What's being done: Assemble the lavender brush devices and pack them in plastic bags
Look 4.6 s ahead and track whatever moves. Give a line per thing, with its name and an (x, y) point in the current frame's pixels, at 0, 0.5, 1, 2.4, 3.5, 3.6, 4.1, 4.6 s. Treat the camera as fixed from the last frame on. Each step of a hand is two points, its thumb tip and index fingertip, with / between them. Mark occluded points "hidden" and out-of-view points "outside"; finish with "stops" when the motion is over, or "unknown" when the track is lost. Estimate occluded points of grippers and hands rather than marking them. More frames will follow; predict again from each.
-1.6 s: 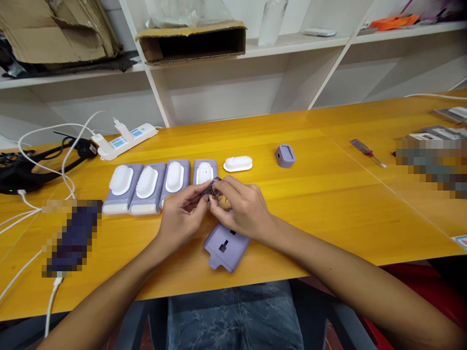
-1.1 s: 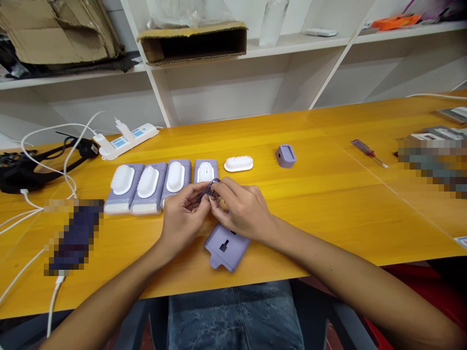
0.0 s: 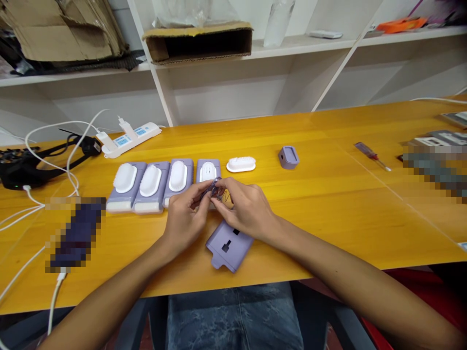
lavender end cap: (289, 157) (289, 157) (289, 157) (289, 157) (253, 147) (250, 147) (248, 147) (246, 149)
small lavender perforated plate: (211, 188) (213, 186) (215, 184) (204, 184) (201, 184) stops
metal wire spring: (221, 194) (225, 191) (226, 188) (226, 179) (228, 166) (227, 167) (225, 166) (223, 167)
left hand: (212, 195)/(215, 182) (211, 196)/(220, 177) (214, 196)/(221, 176) (219, 196)/(211, 172) (218, 194)/(204, 180) (218, 195)/(204, 180) (219, 194)/(204, 177) (218, 192)/(203, 177)
right hand: (214, 197)/(215, 189) (217, 194)/(218, 187) (218, 193)/(219, 181) (232, 180)/(236, 169) (264, 143)/(253, 145) (261, 143)/(252, 149) (257, 148)/(249, 145) (251, 154)/(245, 143)

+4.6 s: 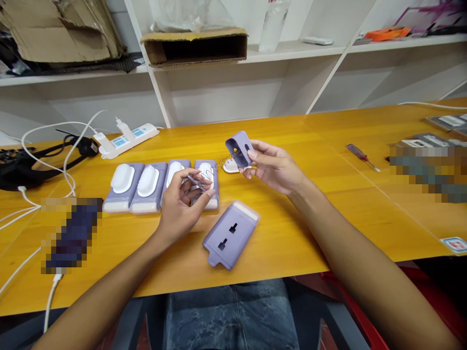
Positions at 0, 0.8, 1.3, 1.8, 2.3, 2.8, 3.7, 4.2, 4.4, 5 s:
lavender device body: (231, 234) (231, 234) (231, 234) (231, 234) (256, 264) (238, 200) (199, 174) stops
lavender end cap: (241, 150) (239, 160) (248, 155) (265, 146) (266, 146) (276, 141) (285, 133) (281, 136) (281, 137) (260, 147)
small lavender perforated plate: (196, 182) (200, 185) (207, 185) (233, 148) (234, 151) (252, 141) (233, 160) (222, 163) (217, 163) hidden
metal wire spring: (219, 167) (219, 173) (226, 173) (249, 147) (249, 149) (264, 142) (253, 148) (245, 148) (243, 150) (235, 162)
left hand: (214, 192)/(200, 177) (214, 197)/(205, 164) (218, 201)/(207, 162) (210, 212)/(246, 207) (240, 270)/(275, 243) (242, 232)/(230, 186) (202, 191)/(191, 158) (201, 189)/(190, 157) (199, 187)/(189, 156) (197, 186)/(192, 156)
right hand: (246, 155)/(240, 145) (238, 167)/(231, 138) (247, 152)/(241, 139) (270, 135)/(264, 142) (270, 134)/(265, 140) (283, 129)/(273, 133) (293, 122)/(279, 113) (278, 132)/(282, 112) (276, 135)/(285, 112) (248, 155)/(254, 127)

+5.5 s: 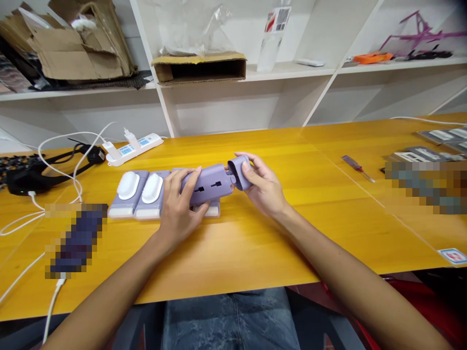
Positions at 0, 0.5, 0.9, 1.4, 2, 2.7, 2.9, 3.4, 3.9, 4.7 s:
right hand: (241, 163)/(237, 156) (242, 162)/(237, 156) (243, 164)/(236, 156) (244, 166)/(236, 156) (243, 170)/(236, 158) (229, 189)/(237, 162) (229, 188)/(237, 161) (222, 193)/(229, 162) (222, 189)/(224, 154) (220, 193)/(227, 153)

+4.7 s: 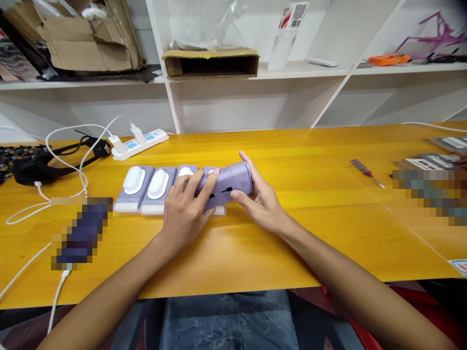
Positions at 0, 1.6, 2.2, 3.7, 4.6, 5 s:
lavender device body: (220, 186) (193, 199) (204, 206) (206, 207) (204, 207) (202, 207)
lavender end cap: (244, 178) (214, 225) (218, 234) (217, 239) (213, 241) (211, 241)
white oval brush head: hidden (244, 173) (248, 176) (238, 187) (223, 207) (223, 207)
left hand: (206, 198)/(219, 169) (166, 169)/(192, 174) (191, 180)/(194, 176) (201, 185)/(200, 174) (208, 196)/(194, 168) (209, 195)/(194, 169)
right hand: (229, 192)/(236, 151) (241, 178)/(242, 164) (243, 181)/(248, 169) (238, 193)/(230, 184) (219, 218)/(223, 204) (217, 216)/(225, 209)

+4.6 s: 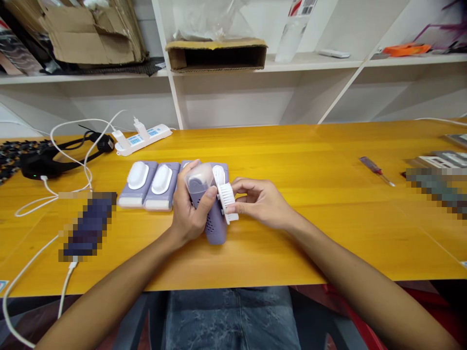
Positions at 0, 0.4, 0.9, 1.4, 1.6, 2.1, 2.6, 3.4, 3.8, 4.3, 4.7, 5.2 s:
lavender device body: (208, 202) (206, 202) (207, 205) (203, 202) (203, 202) (208, 207) (210, 205) (206, 201) (206, 198) (227, 174) (247, 167) (238, 179)
lavender end cap: (217, 236) (215, 236) (215, 241) (213, 231) (216, 232) (219, 239) (221, 233) (216, 229) (218, 222) (248, 195) hidden hidden
white oval brush head: (228, 202) (227, 203) (225, 207) (216, 197) (216, 197) (218, 198) (216, 195) (209, 188) (209, 184) (239, 166) (253, 160) (241, 172)
left hand: (213, 191)/(199, 163) (213, 190)/(198, 164) (214, 192)/(201, 165) (188, 165)/(200, 179) (189, 164)/(202, 178) (195, 169)/(205, 177) (191, 166)/(211, 172) (185, 159)/(215, 169) (183, 158)/(209, 166) (205, 175)/(202, 159) (230, 206)/(232, 184) (196, 168)/(190, 158)
right hand: (224, 214)/(227, 200) (222, 212)/(229, 204) (219, 211)/(232, 206) (219, 225)/(222, 197) (216, 227)/(220, 188) (216, 229)/(215, 174) (221, 263)/(215, 174) (220, 252)/(217, 173) (220, 245)/(217, 168) (225, 198)/(245, 149) (244, 181)/(257, 151) (234, 193)/(239, 166)

